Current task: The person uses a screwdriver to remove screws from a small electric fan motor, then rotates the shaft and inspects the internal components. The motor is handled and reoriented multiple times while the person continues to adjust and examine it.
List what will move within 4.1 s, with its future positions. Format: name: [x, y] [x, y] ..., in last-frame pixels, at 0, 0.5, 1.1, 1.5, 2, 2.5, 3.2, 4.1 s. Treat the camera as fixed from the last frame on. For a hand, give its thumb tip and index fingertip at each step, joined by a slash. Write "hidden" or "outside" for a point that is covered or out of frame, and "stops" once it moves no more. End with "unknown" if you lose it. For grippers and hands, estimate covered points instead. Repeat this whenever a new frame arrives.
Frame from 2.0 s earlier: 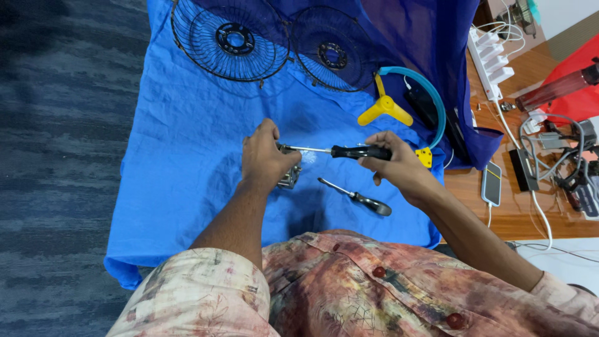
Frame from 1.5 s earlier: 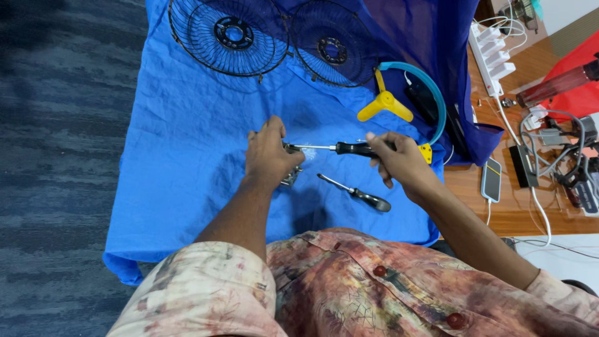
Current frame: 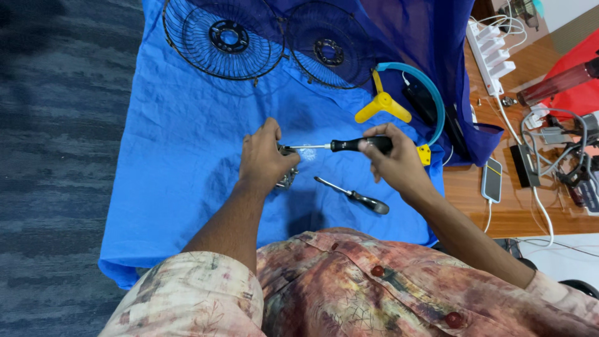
metal fan motor: [285, 168] [285, 167] [286, 169] [286, 170] [286, 172] [280, 173] [280, 154] [277, 159]
black-handled screwdriver: [337, 145] [340, 153] [340, 155] [343, 154] [338, 165] [343, 160] [329, 168] [346, 178]
left hand: [295, 155]/[276, 139] [294, 155]/[276, 139] [294, 155]/[277, 140] [295, 158]/[279, 144] [298, 162]/[284, 145] [294, 160]/[271, 141] [284, 155]/[283, 134] [299, 161]/[254, 158]
right hand: [362, 147]/[368, 140] [372, 139]/[373, 166] [361, 155]/[364, 143] [363, 160]/[364, 162] [347, 172]/[350, 170] [339, 157]/[335, 164] [331, 171]/[331, 179] [345, 185]/[345, 178]

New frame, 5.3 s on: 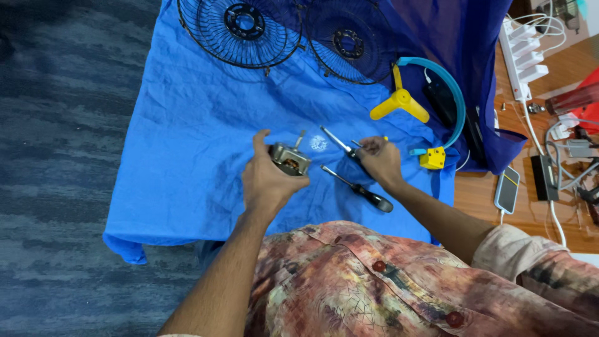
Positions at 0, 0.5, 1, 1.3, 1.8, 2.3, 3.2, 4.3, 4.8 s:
metal fan motor: [290, 161] [330, 148] [353, 136] [368, 144] [370, 139] [307, 147] [314, 135] [320, 120] [320, 120]
black-handled screwdriver: [350, 152] [394, 133] stops
small silver screw: [357, 143] [370, 142] [390, 141] [423, 119] [429, 121] [390, 155] [378, 151] [378, 150] [383, 140]
left hand: [308, 175]/[267, 130] [344, 174]/[313, 120] [310, 122]/[336, 110] [329, 112]/[357, 115] [330, 95]/[349, 104] [322, 148]/[291, 126] [325, 143]/[290, 127] [356, 161]/[354, 156] [359, 154]/[356, 149]
right hand: [359, 150]/[363, 144] [361, 147]/[361, 141] [395, 139]/[390, 135] [421, 128]/[411, 108] [427, 117]/[419, 110] [388, 155]/[382, 151] [373, 154]/[365, 155] [364, 158]/[357, 174] [372, 141]/[357, 165]

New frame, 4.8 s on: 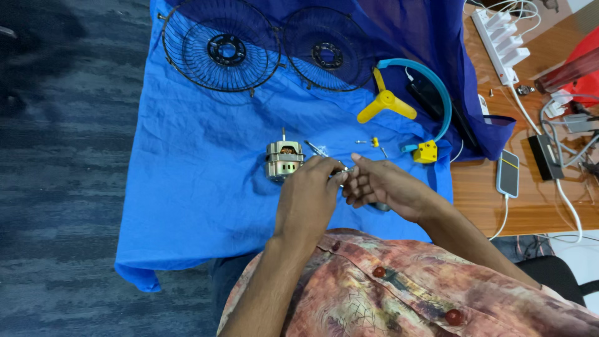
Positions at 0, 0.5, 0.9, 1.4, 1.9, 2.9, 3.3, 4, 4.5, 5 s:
small silver screw: [343, 172] [348, 162] [351, 163] [358, 150] [357, 150] [358, 146] [360, 148] [359, 153] stops
left hand: [342, 176]/[339, 170] [347, 170]/[342, 162] [350, 168]/[348, 160] [353, 155]/[351, 148] [350, 157]/[349, 146] [353, 150]/[351, 141] [358, 154]/[356, 145] [356, 159]/[352, 152] stops
right hand: [356, 159]/[345, 184] [362, 159]/[354, 164] [366, 151]/[358, 177] [379, 146]/[366, 146] [374, 145]/[358, 146] [369, 141]/[360, 156] [379, 146]/[367, 146] [366, 143]/[359, 165] [372, 146]/[361, 162] [369, 145]/[359, 157]

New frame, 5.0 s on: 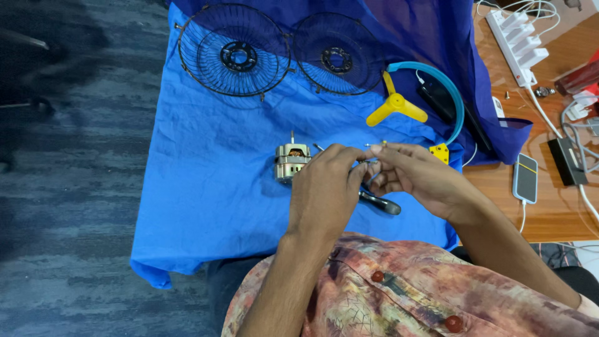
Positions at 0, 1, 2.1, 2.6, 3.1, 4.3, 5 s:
small silver screw: [369, 160] [373, 166] [365, 168] [371, 171] [366, 170] [367, 174] [368, 177]
left hand: [364, 166]/[361, 157] [365, 170]/[361, 166] [363, 172]/[358, 167] [363, 174]/[360, 167] [358, 173]/[357, 169] [362, 177]/[359, 173] [364, 183]/[359, 179]
right hand: [378, 150]/[368, 162] [381, 168]/[371, 170] [373, 165]/[367, 180] [374, 159]/[373, 187] [375, 161]/[371, 187] [372, 167]/[367, 184] [378, 174]/[370, 176]

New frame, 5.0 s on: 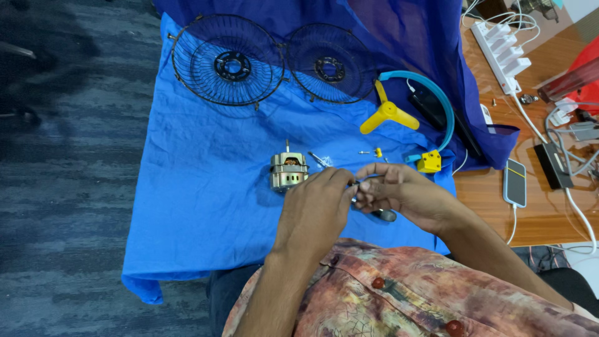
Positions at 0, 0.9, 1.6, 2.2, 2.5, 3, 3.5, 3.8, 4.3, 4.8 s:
small silver screw: [358, 183] [358, 184] [355, 183] [352, 179] [356, 179] [355, 180] [355, 185] [342, 177] [332, 181] [334, 183]
left hand: [354, 189]/[349, 186] [353, 189]/[349, 185] [349, 186]/[345, 180] [350, 184]/[346, 175] [351, 183]/[348, 174] [347, 181]/[339, 177] [331, 171]/[333, 170] [335, 175]/[334, 172] [333, 182]/[332, 177] [307, 169]/[271, 157]
right hand: [368, 180]/[360, 182] [366, 178]/[359, 195] [365, 179]/[360, 192] [364, 174]/[356, 186] [362, 171]/[355, 193] [368, 174]/[361, 181] [370, 184]/[366, 187] [345, 178]/[347, 188] [339, 180]/[341, 189] [336, 188]/[335, 191]

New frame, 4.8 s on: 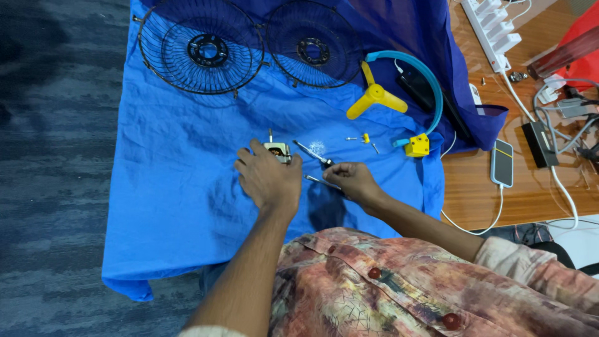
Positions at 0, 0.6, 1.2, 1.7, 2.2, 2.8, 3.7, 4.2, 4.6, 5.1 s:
metal fan motor: [275, 156] [271, 160] [303, 148] [328, 155] [338, 157] [333, 162] [339, 160] [350, 156] [351, 156] [352, 151]
small silver screw: [324, 170] [319, 166] [359, 126] [351, 142] [359, 140] [357, 145] hidden hidden hidden hidden
left hand: [296, 158]/[257, 147] [294, 175]/[258, 152] [273, 123]/[305, 125] [305, 120]/[328, 128] [320, 118]/[342, 125] [324, 124]/[342, 129] [334, 125]/[349, 126] [362, 140]/[309, 111] [354, 157]/[316, 141] [344, 149]/[338, 146]
right hand: [326, 176]/[325, 179] [325, 173]/[321, 170] [374, 132]/[372, 131] [353, 155]/[360, 147] [363, 155]/[372, 150] [368, 157]/[364, 152] [370, 195]/[357, 113] [358, 177]/[364, 125] [351, 184]/[365, 124] [342, 173]/[365, 119]

